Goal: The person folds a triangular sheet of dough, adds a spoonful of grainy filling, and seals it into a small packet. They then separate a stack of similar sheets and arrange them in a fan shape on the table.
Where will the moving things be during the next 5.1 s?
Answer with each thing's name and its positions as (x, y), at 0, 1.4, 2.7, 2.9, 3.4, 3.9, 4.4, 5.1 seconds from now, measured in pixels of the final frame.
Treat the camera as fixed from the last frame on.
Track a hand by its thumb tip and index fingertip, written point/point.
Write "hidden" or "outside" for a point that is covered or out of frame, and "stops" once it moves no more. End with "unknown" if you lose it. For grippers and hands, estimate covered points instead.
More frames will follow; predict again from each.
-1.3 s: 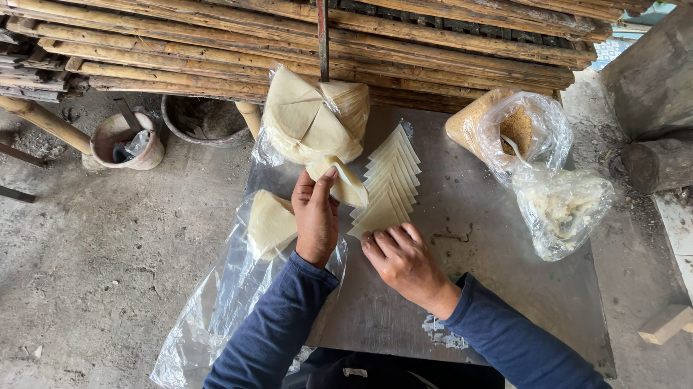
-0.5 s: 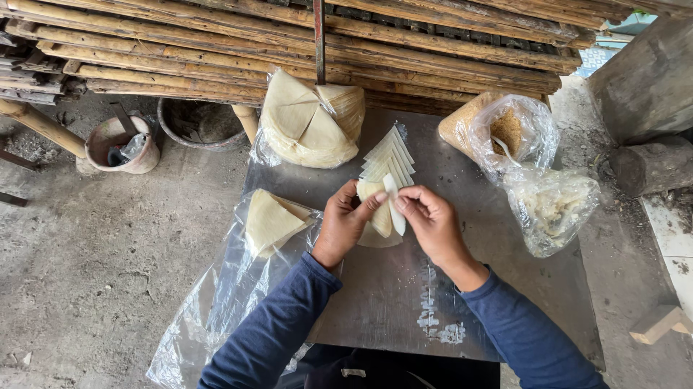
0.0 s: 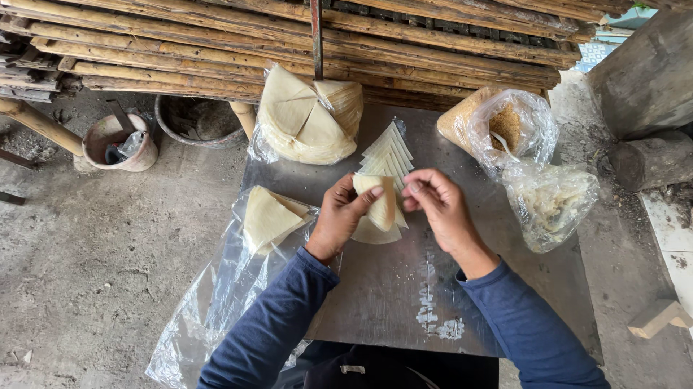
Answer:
small stack of triangular dough sheets: (376, 200) (351, 182) (337, 178) (337, 178) (336, 180) (342, 183) (389, 192) (378, 197)
triangular dough sheet: (398, 200) (389, 202) (367, 228) (361, 232) (358, 235) (364, 250) stops
left hand: (378, 189)/(379, 183) (345, 170)/(347, 159) (331, 165)/(331, 152) (331, 167)/(331, 155) (332, 168)/(333, 158) (335, 170)/(339, 161) (380, 200)/(394, 186) (382, 197)/(382, 193)
right hand: (410, 185)/(405, 182) (391, 205)/(396, 199) (386, 213)/(382, 205) (375, 241)/(368, 227) (366, 252)/(358, 238) (363, 245)/(367, 236) (393, 211)/(402, 191) (389, 217)/(394, 202)

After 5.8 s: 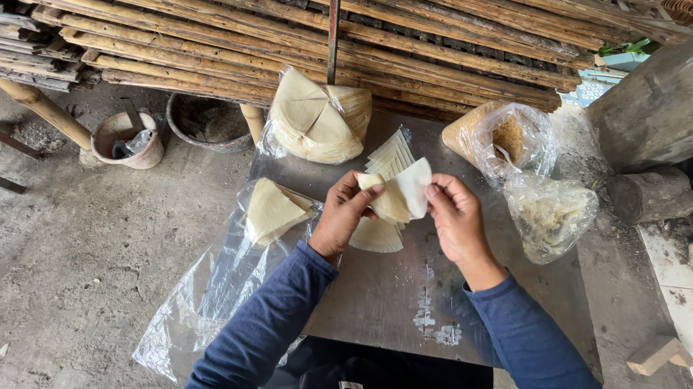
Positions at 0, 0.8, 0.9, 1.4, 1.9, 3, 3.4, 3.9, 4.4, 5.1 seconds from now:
small stack of triangular dough sheets: (384, 198) (348, 175) (349, 177) (351, 178) (358, 178) (397, 204) (395, 207) (352, 172) stops
triangular dough sheet: (414, 186) (372, 225) (370, 226) (368, 232) (369, 245) (369, 245) (369, 245) (369, 245) hidden hidden
triangular dough sheet: hidden hidden hidden hidden hidden hidden (423, 197) (416, 189) (372, 238) (367, 245)
left hand: (378, 186)/(378, 185) (341, 166)/(343, 156) (341, 166)/(344, 158) (343, 166)/(346, 158) (350, 169)/(355, 163) (395, 206)/(400, 197) (387, 197)/(391, 192) (347, 169)/(347, 162) (349, 170)/(349, 163) (352, 171)/(353, 167)
right hand: (429, 190)/(425, 182) (380, 249)/(373, 235) (376, 253)/(370, 238) (365, 265)/(363, 251) (366, 255)/(369, 248) (410, 208)/(410, 202) (438, 193)/(434, 189) (423, 204)/(419, 196) (373, 268)/(366, 252) (365, 277)/(357, 259)

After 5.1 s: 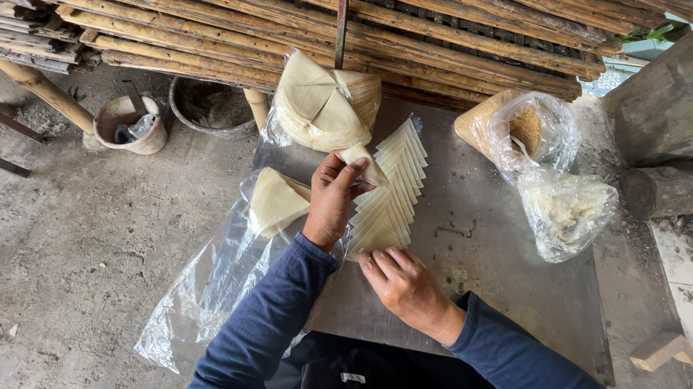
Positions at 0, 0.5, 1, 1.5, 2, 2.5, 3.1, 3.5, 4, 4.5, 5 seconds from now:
small stack of triangular dough sheets: (365, 165) (411, 192) (409, 204) (355, 163) (363, 167) (371, 172) (416, 192) (411, 198) (408, 208) (394, 193) (373, 172)
triangular dough sheet: hidden hidden (430, 199) (405, 215) (373, 246) (378, 256) (378, 256) (378, 256) (378, 256) (378, 256) hidden
triangular dough sheet: hidden hidden hidden hidden hidden hidden hidden hidden (413, 210) (432, 204) (380, 251)
left hand: (361, 162)/(362, 157) (401, 193)/(412, 189) (404, 196)/(408, 193) (353, 154)/(358, 149) (357, 156)/(360, 156) (362, 158)/(366, 159) (406, 200)/(418, 192) (411, 208)/(410, 205) (415, 211)/(400, 214) (399, 184)/(399, 184) (372, 162)/(368, 167)
right hand: (372, 271)/(365, 253) (419, 208)/(431, 185) (432, 199)/(428, 194) (412, 225)/(409, 214) (376, 273)/(371, 257) (367, 273)/(372, 251) (417, 214)/(429, 194) (417, 218)/(421, 196) (406, 229)/(410, 205) (444, 200)/(439, 193) (392, 259)/(387, 242)

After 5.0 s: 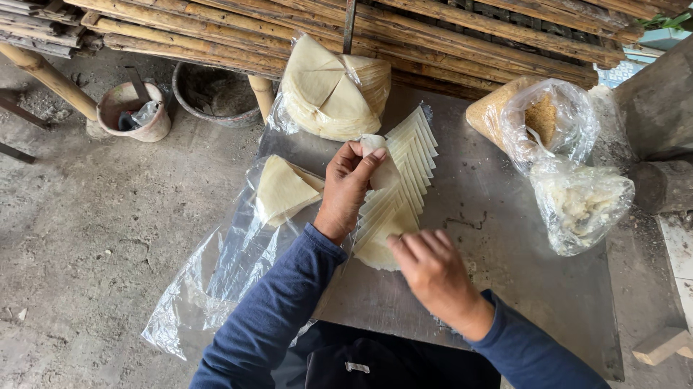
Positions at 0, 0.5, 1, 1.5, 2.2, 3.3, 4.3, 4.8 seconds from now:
small stack of triangular dough sheets: (379, 162) (380, 164) (381, 164) (395, 172) hidden hidden hidden hidden
triangular dough sheet: (386, 242) (379, 250) (378, 252) (381, 264) (381, 264) hidden hidden hidden
triangular dough sheet: hidden hidden hidden hidden (430, 205) (375, 260) (394, 263) (394, 263)
left hand: (379, 152)/(374, 157) (380, 152)/(375, 158) (381, 154)/(376, 159) (397, 168)/(403, 172) (390, 159)/(402, 182) (374, 147)/(390, 167) (387, 243)/(385, 216) (382, 245)/(378, 214)
right hand: (397, 250)/(393, 234) (374, 277)/(371, 264) (374, 278)/(371, 265) (411, 236)/(422, 213) (439, 202)/(437, 195) (374, 281)/(372, 268) (463, 260)/(458, 239) (589, 237)/(578, 201)

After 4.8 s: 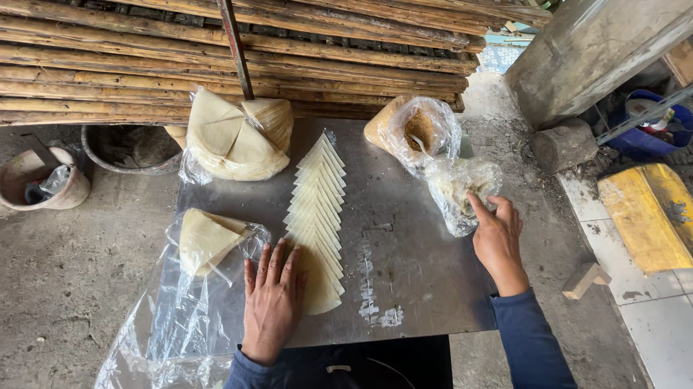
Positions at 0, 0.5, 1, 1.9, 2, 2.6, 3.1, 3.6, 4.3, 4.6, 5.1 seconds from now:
right hand: (486, 224)/(469, 196) (488, 225)/(469, 209) (488, 224)/(472, 203) (489, 228)/(469, 211) (490, 228)/(468, 215) (451, 238)/(438, 229) (337, 277)/(312, 257) (350, 262)/(318, 246) (358, 253)/(317, 252) (352, 237)/(317, 233) (352, 228)/(315, 224)

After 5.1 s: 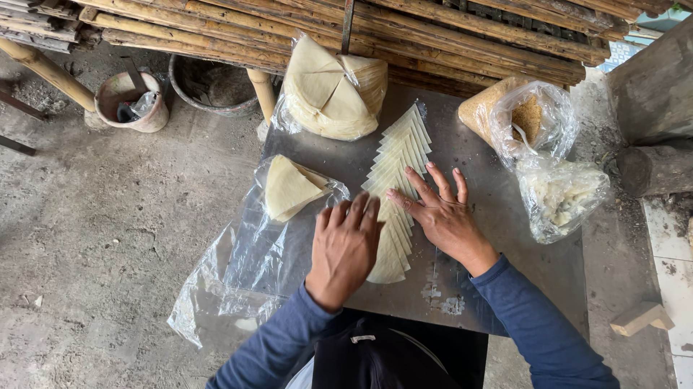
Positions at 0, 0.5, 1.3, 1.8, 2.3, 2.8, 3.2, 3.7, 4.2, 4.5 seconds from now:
left hand: (378, 227)/(372, 199) (374, 209)/(379, 186) (376, 209)/(381, 185) (377, 207)/(381, 184) (380, 195)/(381, 186) (378, 190)/(383, 170) stops
right hand: (426, 206)/(390, 194) (426, 201)/(397, 184) (404, 211)/(404, 180) (402, 210)/(395, 182) (408, 183)/(398, 161) (419, 170)/(415, 143) (569, 232)/(547, 204) (581, 235)/(562, 218) (581, 227)/(563, 219) (517, 215)/(511, 191)

